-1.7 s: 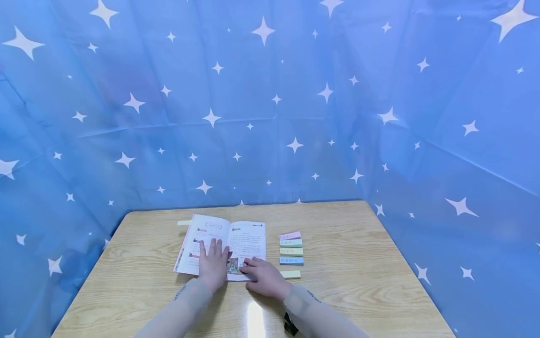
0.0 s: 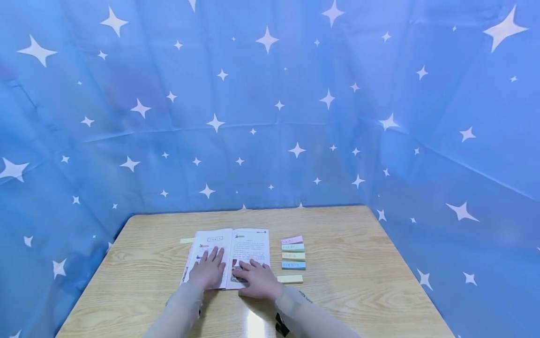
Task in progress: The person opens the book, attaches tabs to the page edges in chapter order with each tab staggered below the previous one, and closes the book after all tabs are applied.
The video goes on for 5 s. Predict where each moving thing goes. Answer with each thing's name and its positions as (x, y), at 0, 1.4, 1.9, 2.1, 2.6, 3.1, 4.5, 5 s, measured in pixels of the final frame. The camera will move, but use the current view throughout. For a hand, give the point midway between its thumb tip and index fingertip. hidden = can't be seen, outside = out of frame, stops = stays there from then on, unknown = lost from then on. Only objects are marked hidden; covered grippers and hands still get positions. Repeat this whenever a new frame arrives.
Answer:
right hand: (241, 284) (232, 271) (232, 257) (232, 253) (232, 246) (233, 241) (229, 271) (224, 287)

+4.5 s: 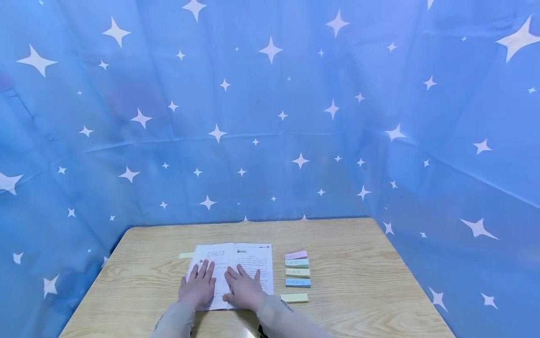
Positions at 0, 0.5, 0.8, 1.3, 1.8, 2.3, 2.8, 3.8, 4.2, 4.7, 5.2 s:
right hand: (229, 287) (225, 305) (222, 315) (232, 320) (255, 320) (263, 321) (267, 323) stops

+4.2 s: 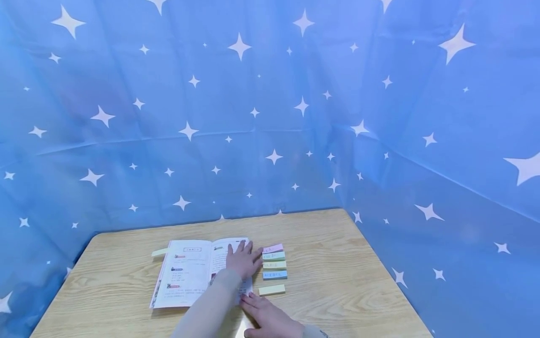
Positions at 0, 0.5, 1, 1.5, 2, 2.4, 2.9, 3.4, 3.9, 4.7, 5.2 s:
pink sticky note pad: (273, 249) (273, 249) (271, 248) (270, 249) (268, 248) (266, 247) (260, 245) (256, 245) (252, 246) stops
left hand: (269, 255) (266, 254) (267, 249) (268, 251) (266, 253) (261, 251) (255, 249) (251, 248) stops
right hand: (247, 317) (248, 317) (248, 317) (247, 317) (248, 317) (247, 318) (256, 293) (276, 244) (270, 244) stops

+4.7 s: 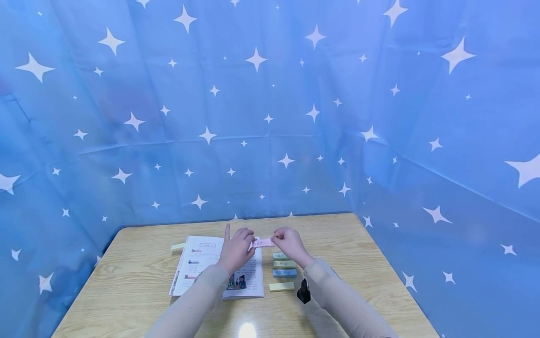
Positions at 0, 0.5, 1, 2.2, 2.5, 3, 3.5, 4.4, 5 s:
pink sticky note pad: (262, 244) (263, 246) (262, 246) (282, 279) (285, 292) (283, 298) stops
single pink sticky tab: (264, 241) (264, 243) (263, 243) (273, 233) (272, 236) (272, 239) (270, 243) (265, 247) (265, 249)
left hand: (261, 246) (261, 247) (259, 247) (277, 281) (280, 292) (277, 300) (277, 302) (261, 256) (263, 257)
right hand: (282, 241) (282, 242) (279, 242) (289, 231) (289, 234) (288, 238) (285, 240) (280, 245) (279, 248)

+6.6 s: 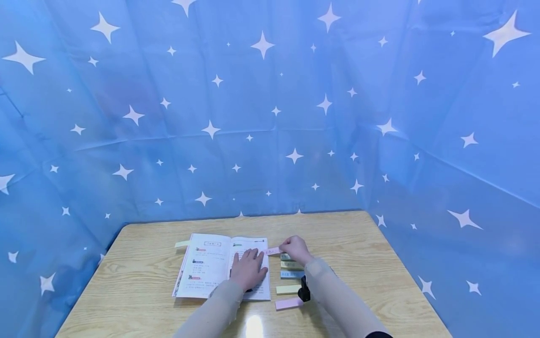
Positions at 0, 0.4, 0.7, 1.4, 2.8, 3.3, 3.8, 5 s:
single pink sticky tab: (273, 251) (275, 251) (274, 252) (274, 253) (274, 253) (274, 253) (274, 253) (261, 229)
left hand: (272, 261) (271, 261) (270, 259) (270, 257) (271, 274) (261, 292) (261, 291) (248, 271)
right hand: (287, 250) (292, 250) (285, 260) (272, 291) (274, 292) (277, 285) (284, 282) (269, 287)

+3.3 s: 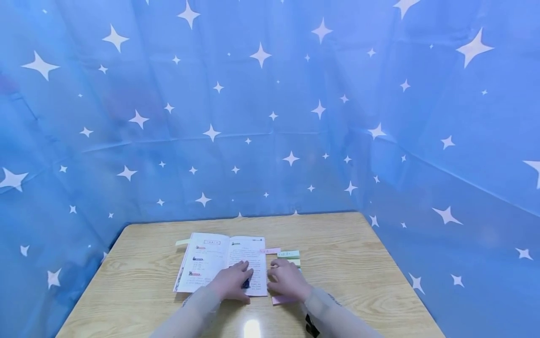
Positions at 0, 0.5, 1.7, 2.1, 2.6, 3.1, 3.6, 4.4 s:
single pink sticky tab: (271, 251) (271, 251) (259, 227) (250, 221) (262, 229) (270, 239) (250, 221) (209, 220)
left hand: (259, 287) (258, 287) (246, 266) (243, 264) (246, 266) (256, 273) (247, 262) (221, 263)
right hand: (274, 281) (281, 277) (266, 282) (264, 282) (264, 282) (267, 284) (264, 285) (261, 288)

